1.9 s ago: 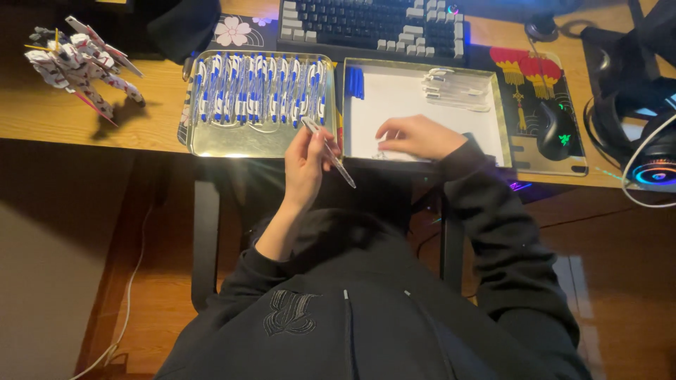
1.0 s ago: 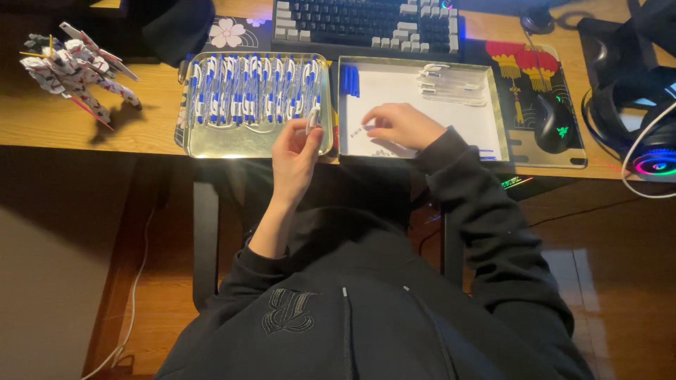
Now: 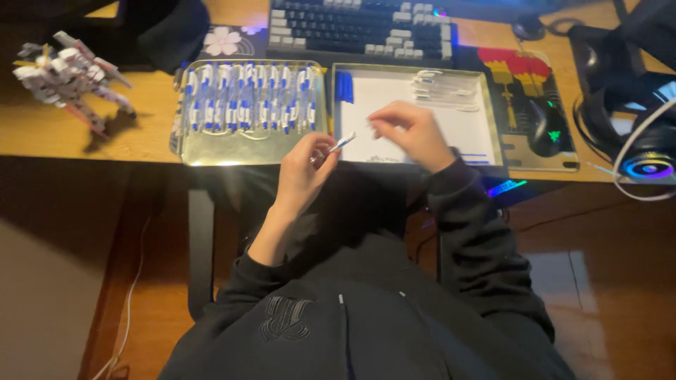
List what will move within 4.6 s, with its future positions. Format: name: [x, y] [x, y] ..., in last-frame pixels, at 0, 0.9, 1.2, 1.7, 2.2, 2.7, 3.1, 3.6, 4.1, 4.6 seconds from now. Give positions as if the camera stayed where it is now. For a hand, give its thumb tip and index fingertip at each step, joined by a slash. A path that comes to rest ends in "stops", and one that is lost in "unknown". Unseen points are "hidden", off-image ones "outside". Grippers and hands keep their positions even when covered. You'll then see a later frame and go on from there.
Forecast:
clear pen barrel with white clip: [334, 149] [338, 154] [335, 154] [318, 142] [302, 134] [305, 131] [309, 133] [331, 144] [336, 154] [343, 165]
small metal spring: [373, 129] [353, 145] hidden hidden hidden hidden hidden hidden hidden hidden
blue ink refill: hidden hidden hidden hidden hidden hidden [451, 134] [452, 124] [436, 110] [394, 132]
small metal spring: hidden hidden hidden [390, 127] [374, 141] [351, 137] stops
left hand: [340, 154]/[334, 145] [344, 157]/[341, 151] [340, 158]/[337, 150] [330, 146]/[326, 141] [314, 138]/[309, 131] [316, 134]/[314, 131] [317, 137]/[315, 129] [338, 153]/[340, 131] [342, 160]/[351, 139] [360, 168]/[365, 154]
right hand: [374, 125]/[369, 118] [355, 140]/[352, 140] [352, 142]/[348, 142] [400, 93]/[392, 85] [376, 132]/[374, 126] [454, 164]/[455, 157] [451, 135]/[448, 132] [430, 118]/[427, 112] [423, 109]/[470, 70] [381, 135]/[428, 99]

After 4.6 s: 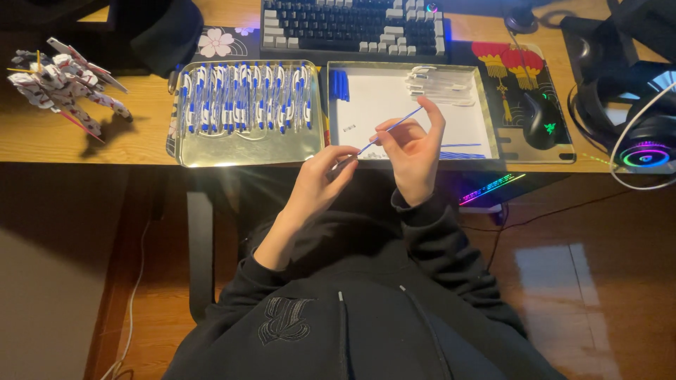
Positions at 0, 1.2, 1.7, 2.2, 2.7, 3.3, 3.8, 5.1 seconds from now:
clear pen barrel with white clip: [340, 164] [312, 146] [314, 148] [314, 150] [322, 153] [318, 152] [288, 136] [301, 142]
blue ink refill: [390, 130] [366, 120] [374, 132] [376, 112] [379, 111] [364, 117] hidden hidden
left hand: [358, 166]/[361, 152] [324, 142]/[317, 120] [329, 146]/[328, 134] [332, 147]/[332, 134] [339, 153]/[344, 139] [335, 151]/[336, 142] [299, 132]/[288, 124] [310, 138]/[305, 134]
right hand: [378, 133]/[423, 96] [365, 121]/[366, 118] [374, 136]/[384, 134] [383, 120]/[374, 115] [367, 114]/[364, 112] [352, 125]/[350, 122] [351, 109]/[347, 94] [359, 97]/[358, 94]

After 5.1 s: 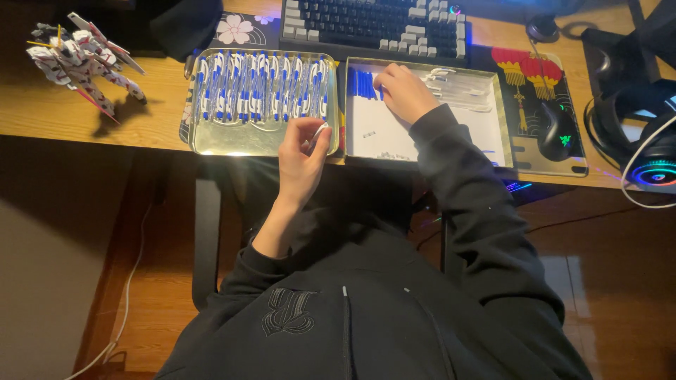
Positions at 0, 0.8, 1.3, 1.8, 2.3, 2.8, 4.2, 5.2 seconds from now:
clear pen barrel with white clip: [318, 134] [333, 145] [335, 147] [336, 149] [338, 153] [342, 153] [366, 160] [347, 158]
blue pen plunger: [380, 89] [394, 98] [369, 132] [358, 139] [359, 141] [359, 145] [406, 170] [395, 159]
left hand: [328, 131]/[322, 126] [349, 141]/[345, 132] [353, 146]/[351, 134] [353, 149]/[355, 136] [354, 149]/[357, 140] [357, 150]/[360, 141] [346, 152]/[348, 144] [363, 160]/[366, 149]
right hand: [376, 93]/[375, 90] [390, 102]/[395, 78] [371, 132]/[367, 125] [362, 138]/[359, 135] [365, 139]/[360, 136] [365, 143]/[359, 141] [404, 175]/[409, 169] [401, 162]/[378, 153]

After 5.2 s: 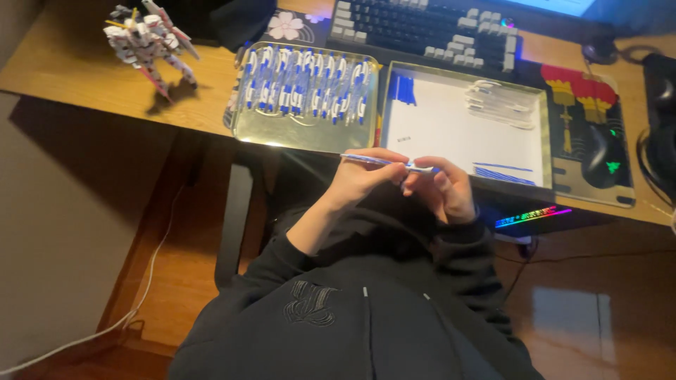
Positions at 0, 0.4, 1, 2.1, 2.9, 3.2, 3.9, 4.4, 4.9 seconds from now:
clear pen barrel with white clip: [387, 164] [385, 168] [310, 104] hidden hidden hidden hidden hidden hidden
clear pen barrel with white clip: hidden hidden hidden hidden [501, 119] [462, 139] [392, 133] [389, 141] [398, 150]
small metal spring: [404, 139] [404, 139] [404, 139] [404, 139] [404, 139] [404, 139] hidden hidden [429, 144]
left hand: [403, 168]/[407, 157] [403, 176]/[405, 167] [305, 105]/[320, 87] [301, 71]/[305, 76] [379, 132]/[385, 125] [404, 160]/[416, 150] [373, 138]/[392, 122] [386, 143]/[391, 135] [394, 153]/[403, 146]
right hand: [441, 175]/[417, 162] [459, 189]/[421, 162] [447, 169]/[434, 165] [504, 148]/[488, 148] [508, 122]/[510, 121] [462, 148]/[457, 139] [399, 145]/[400, 127] [426, 136]/[428, 127] [434, 145]/[431, 140]

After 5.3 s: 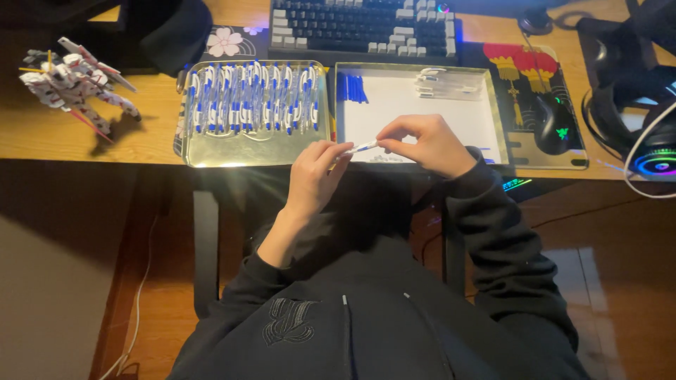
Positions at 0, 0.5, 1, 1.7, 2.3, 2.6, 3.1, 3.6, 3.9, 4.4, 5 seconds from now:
clear pen barrel with white clip: [351, 151] [350, 155] [346, 149] [345, 145] [347, 152] [345, 153] [348, 153] [350, 155] [352, 155] [350, 154] [323, 134]
blue ink refill: hidden hidden hidden hidden [483, 137] [510, 120] [417, 135] [411, 138] [406, 142] [386, 146] hidden
left hand: [347, 155]/[352, 147] [351, 157]/[351, 134] [347, 153]/[340, 127] [345, 152]/[349, 141] [350, 157]/[352, 149] [349, 157]/[350, 150] [351, 156]/[352, 150] [352, 157]/[355, 151] [353, 158]/[356, 151] [353, 159]/[354, 151] [326, 143]/[323, 131]
right hand: [379, 142]/[375, 138] [376, 151]/[370, 136] [443, 159]/[445, 146] [453, 159]/[454, 155] [481, 121]/[476, 111] [494, 129]/[486, 126] [403, 140]/[408, 134] [396, 141]/[401, 137] [412, 137]/[403, 135] [398, 141]/[417, 119] [363, 96]/[376, 94]

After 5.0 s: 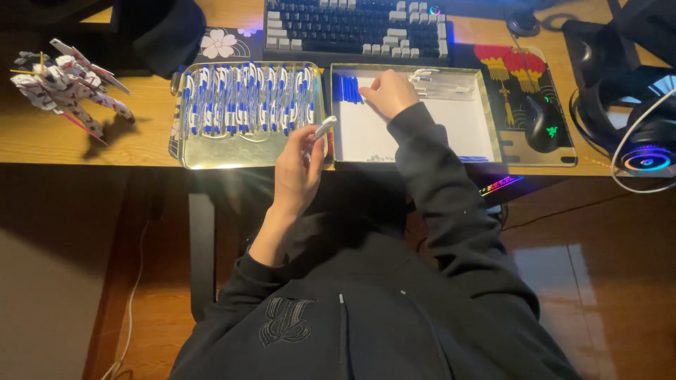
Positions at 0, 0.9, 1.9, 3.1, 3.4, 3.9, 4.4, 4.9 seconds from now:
clear pen barrel with white clip: [318, 133] [332, 144] [337, 148] [354, 160] [359, 164] [334, 148] [357, 165] [343, 162]
blue pen plunger: [361, 91] [361, 89] [380, 128] [385, 152] [378, 148] [364, 141] [371, 149] [378, 157]
left hand: [322, 142]/[318, 130] [334, 151]/[334, 142] [338, 152]/[342, 142] [351, 161]/[357, 156] [358, 164]/[365, 160] [333, 150]/[339, 142] [366, 166]/[365, 164] [346, 162]/[350, 157]
right hand: [356, 96]/[369, 94] [359, 90]/[365, 94] [391, 123]/[389, 118] [373, 170]/[375, 107] [384, 170]/[379, 112] [448, 142]/[437, 107] [387, 170]/[396, 116] [434, 158]/[436, 108]

